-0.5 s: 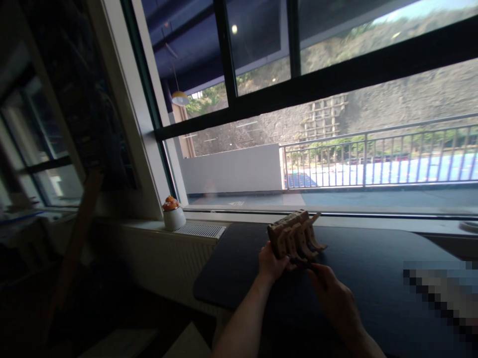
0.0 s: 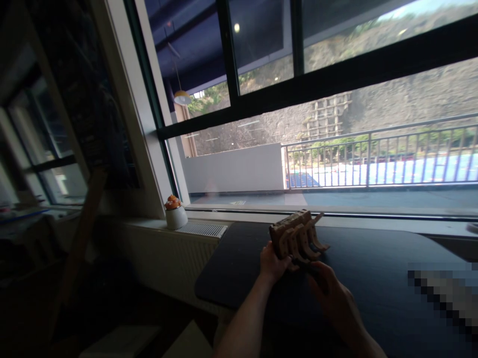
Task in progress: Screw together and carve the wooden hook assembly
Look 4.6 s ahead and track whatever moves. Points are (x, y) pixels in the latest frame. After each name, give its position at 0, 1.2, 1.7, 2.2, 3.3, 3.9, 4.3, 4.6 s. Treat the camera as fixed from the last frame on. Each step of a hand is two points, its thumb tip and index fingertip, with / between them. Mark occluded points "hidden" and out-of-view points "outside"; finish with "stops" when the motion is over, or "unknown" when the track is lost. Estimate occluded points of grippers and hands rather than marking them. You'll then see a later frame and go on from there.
right hand: (311, 276)/(311, 265) (314, 273)/(314, 270) (312, 275)/(311, 266) (310, 273)/(314, 280) (313, 272)/(314, 266) (312, 273)/(313, 277) (314, 274)/(312, 265) (312, 274)/(311, 269)

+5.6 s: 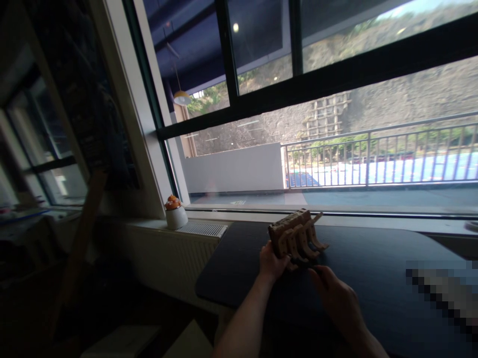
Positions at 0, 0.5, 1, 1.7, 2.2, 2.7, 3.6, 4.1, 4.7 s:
right hand: (312, 272)/(313, 271) (311, 276)/(307, 265) (312, 271)/(310, 269) (312, 274)/(308, 265) (311, 272)/(309, 265) (310, 273)/(308, 267) (304, 268)/(301, 263) (306, 263)/(304, 262) (295, 271)/(295, 261)

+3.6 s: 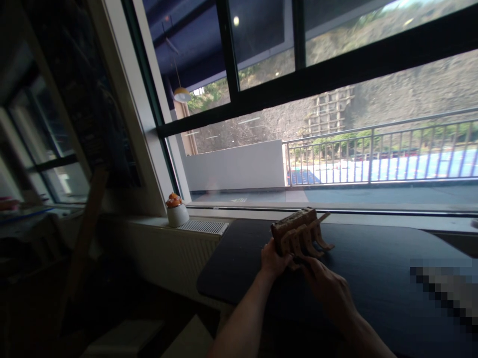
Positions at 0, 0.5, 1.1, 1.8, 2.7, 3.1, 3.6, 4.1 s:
dark-handled screwdriver: (305, 264) (310, 260) (308, 260) (308, 258) (327, 268) (327, 271) (328, 275) (387, 283)
right hand: (306, 266)/(303, 261) (308, 262)/(306, 260) (297, 268)/(297, 259) (299, 258)/(301, 247) (335, 274)/(327, 268) unknown

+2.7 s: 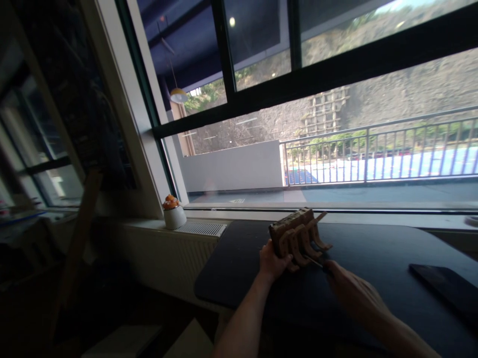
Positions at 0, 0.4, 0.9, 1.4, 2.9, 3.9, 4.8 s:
dark-handled screwdriver: (326, 267) (326, 271) (326, 275) (385, 282) (307, 257) hidden (307, 258)

